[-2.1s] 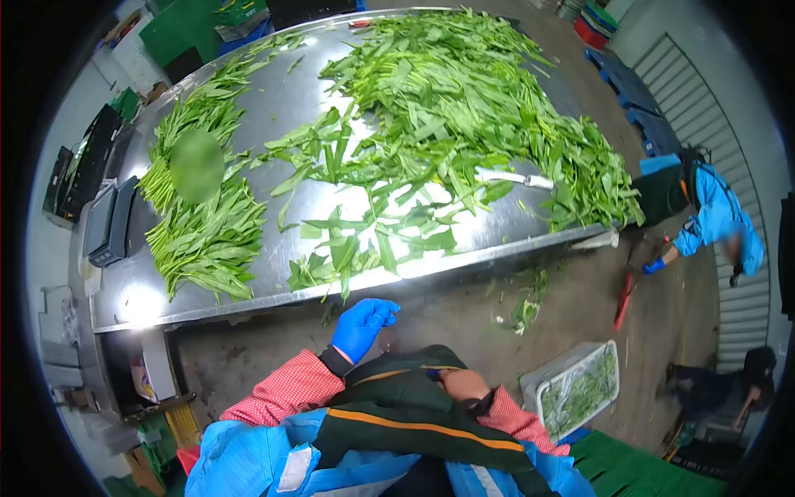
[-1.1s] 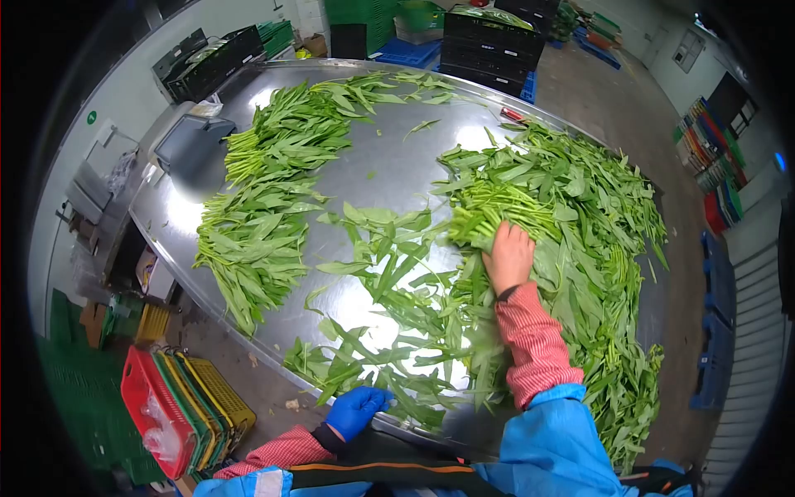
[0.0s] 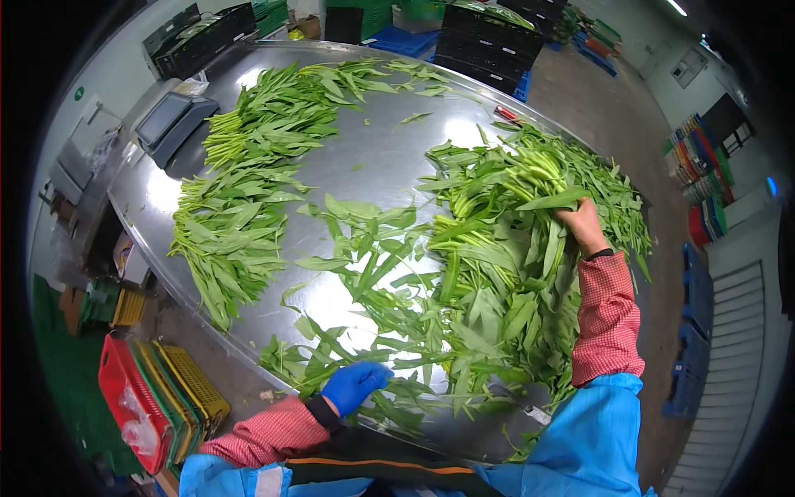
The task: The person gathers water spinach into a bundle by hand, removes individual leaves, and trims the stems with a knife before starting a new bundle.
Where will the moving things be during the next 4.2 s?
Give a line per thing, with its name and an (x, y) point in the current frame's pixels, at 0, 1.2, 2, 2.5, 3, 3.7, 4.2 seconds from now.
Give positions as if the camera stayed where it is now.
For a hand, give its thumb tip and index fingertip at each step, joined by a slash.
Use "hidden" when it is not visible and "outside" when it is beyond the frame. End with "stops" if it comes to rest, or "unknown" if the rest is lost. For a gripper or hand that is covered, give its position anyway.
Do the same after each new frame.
bunch of water spinach: (544, 205) (472, 235) (290, 242) (305, 278) (318, 282) (291, 268) (288, 260)
left hand: (383, 378)/(388, 374) (510, 380)/(540, 333) (257, 403)/(251, 364) (278, 414)/(276, 387) (281, 428)/(277, 403) (244, 401)/(233, 376) (279, 379)/(293, 357)
right hand: (554, 207)/(558, 196) (503, 481)/(596, 496) outside outside outside outside outside

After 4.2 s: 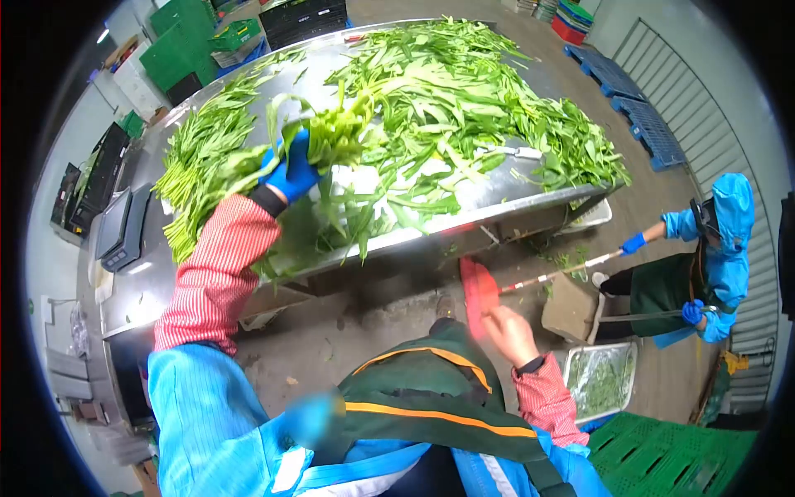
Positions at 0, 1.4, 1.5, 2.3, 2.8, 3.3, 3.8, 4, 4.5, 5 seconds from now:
bunch of water spinach: (286, 159) (397, 135) (365, 137) (360, 165) (390, 93) (397, 118) (393, 118) (348, 152) (363, 130) (360, 136)
curved metal knife: (514, 152) (485, 114) (483, 116) (480, 172) (494, 144) (510, 110) stops
left hand: (329, 162)/(330, 135) (434, 129)/(425, 125) (425, 141)/(415, 134) (415, 158)/(405, 158) (373, 46)/(370, 49) (397, 97)/(363, 80) (402, 154)/(362, 126) (312, 178)/(323, 140) (358, 152)/(333, 119) (325, 160)/(329, 115)
right hand: (486, 323)/(489, 317) (490, 136)/(485, 132) (485, 139)/(481, 136) (490, 187)/(491, 189) (438, 97)/(451, 53) (403, 120)/(395, 114) (403, 135)/(390, 132) (432, 161)/(422, 159) (431, 121)/(423, 119) (469, 85)/(467, 79)

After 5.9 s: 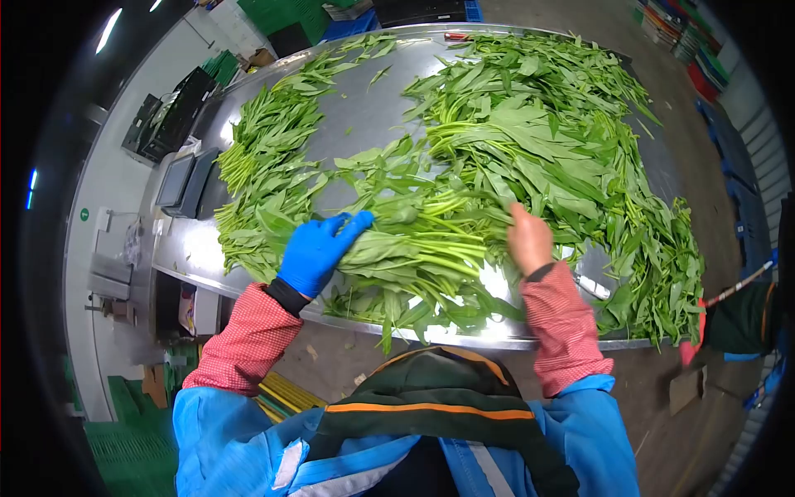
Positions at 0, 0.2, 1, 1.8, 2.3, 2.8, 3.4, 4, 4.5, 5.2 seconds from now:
bunch of water spinach: (385, 242) (388, 246) (376, 238) (367, 233) (359, 239) (350, 244) (365, 258) (383, 246) (395, 220) (386, 224)
left hand: (338, 241)/(365, 216) (338, 241)/(367, 216) (348, 252)/(345, 207) (345, 264)/(343, 219) (340, 279)/(345, 238) (331, 280)/(335, 253) (344, 310)/(360, 287) (362, 294)/(370, 244) (348, 242)/(352, 194) (352, 248)/(340, 203)
right hand: (514, 224)/(511, 213) (488, 222)/(493, 200) (517, 211)/(515, 212) (518, 232)/(517, 223) (537, 179)/(532, 178) (538, 194)/(528, 195) (535, 180)/(526, 175) (534, 179)/(519, 181) (497, 189)/(495, 178) (468, 204)/(474, 199)

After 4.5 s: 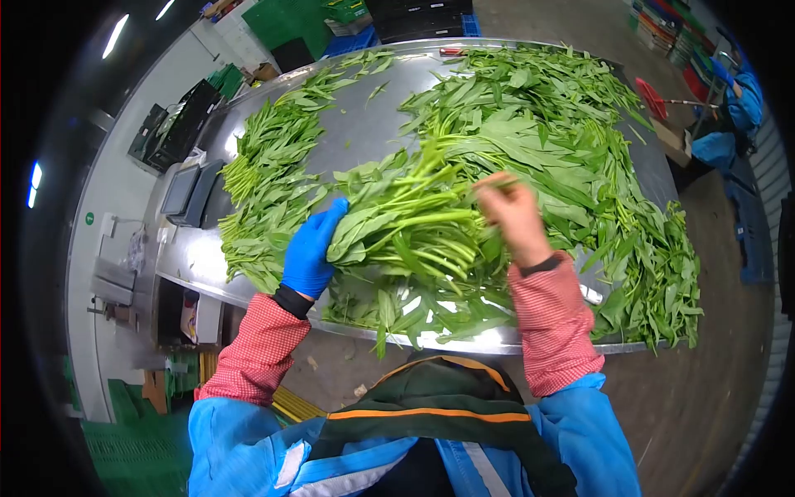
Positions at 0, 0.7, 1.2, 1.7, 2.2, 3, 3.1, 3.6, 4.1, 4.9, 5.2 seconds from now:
bunch of water spinach: (385, 226) (377, 231) (374, 228) (376, 223) (391, 219) (391, 226) (395, 226) (371, 230) (388, 225) (344, 245) (350, 253)
left hand: (342, 247)/(345, 202) (346, 253)/(334, 211) (349, 254)/(337, 212) (341, 249)/(337, 206) (355, 244)/(352, 199) (357, 251)/(354, 207) (360, 250)/(359, 206) (356, 246)/(345, 211) (373, 247)/(359, 206) (337, 267)/(343, 246) (340, 279)/(345, 256)
right hand: (479, 195)/(478, 185) (453, 210)/(460, 206) (438, 225)/(453, 218) (545, 186)/(534, 193) (521, 192)/(515, 194) (503, 214)/(507, 209) (478, 235)/(471, 226) (557, 200)/(556, 195) (483, 235)/(474, 237) (433, 233)/(435, 222) (472, 205)/(472, 207)

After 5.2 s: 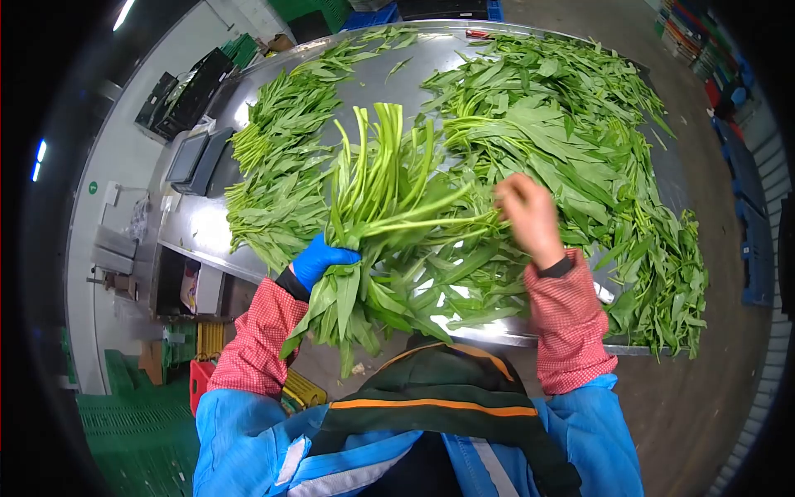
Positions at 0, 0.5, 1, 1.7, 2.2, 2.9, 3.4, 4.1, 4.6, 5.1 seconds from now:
bunch of water spinach: (366, 230) (361, 229) (381, 236) (390, 232) (407, 227) (388, 196) (400, 206) (417, 215) (414, 233) (410, 231)
left hand: (355, 256)/(361, 232) (349, 259)/(363, 250) (370, 275)/(380, 243) (367, 276)/(384, 244) (386, 265)/(393, 224) (362, 219)/(353, 174) (376, 231)/(369, 189) (373, 213)/(405, 181) (382, 223)/(418, 201) (378, 222)/(407, 194)
right hand: (500, 190)/(499, 192) (446, 241)/(456, 207) (472, 191)/(478, 172) (483, 209)/(484, 199) (492, 175)/(491, 165) (519, 205)/(515, 206) (469, 221)/(473, 226) (510, 184)/(524, 178) (475, 210)/(477, 196) (500, 187)/(498, 188)

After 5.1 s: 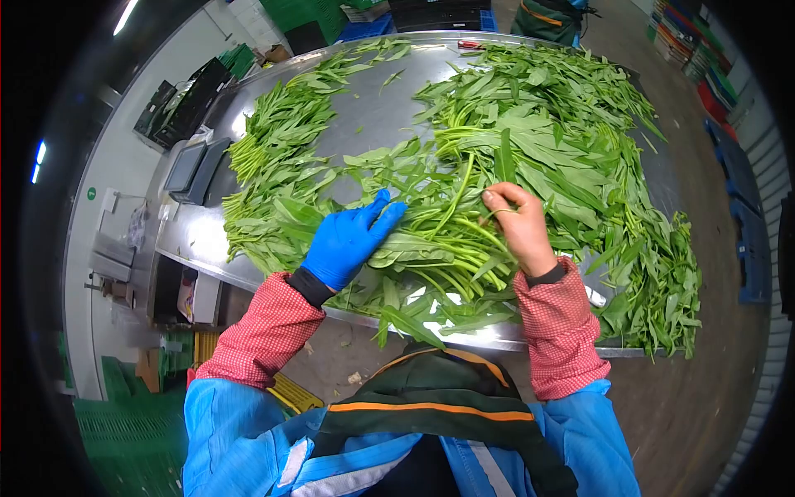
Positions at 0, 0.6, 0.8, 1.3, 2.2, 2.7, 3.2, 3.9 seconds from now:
bunch of water spinach: (400, 239) (386, 236) (402, 248) (376, 230) (402, 237) (387, 243) (392, 237) (345, 235)
left hand: (369, 230)/(397, 203) (341, 230)/(367, 197) (374, 233)/(404, 205) (326, 230)/(344, 191) (354, 237)/(374, 197) (346, 247)/(361, 207) (366, 249)/(366, 206) (340, 252)/(347, 245)
right hand: (486, 195)/(484, 196) (522, 236)/(525, 197) (463, 224)/(450, 210) (569, 234)/(575, 228) (473, 220)/(495, 204) (544, 200)/(542, 199) (523, 208)/(525, 226) (483, 243)/(491, 232)

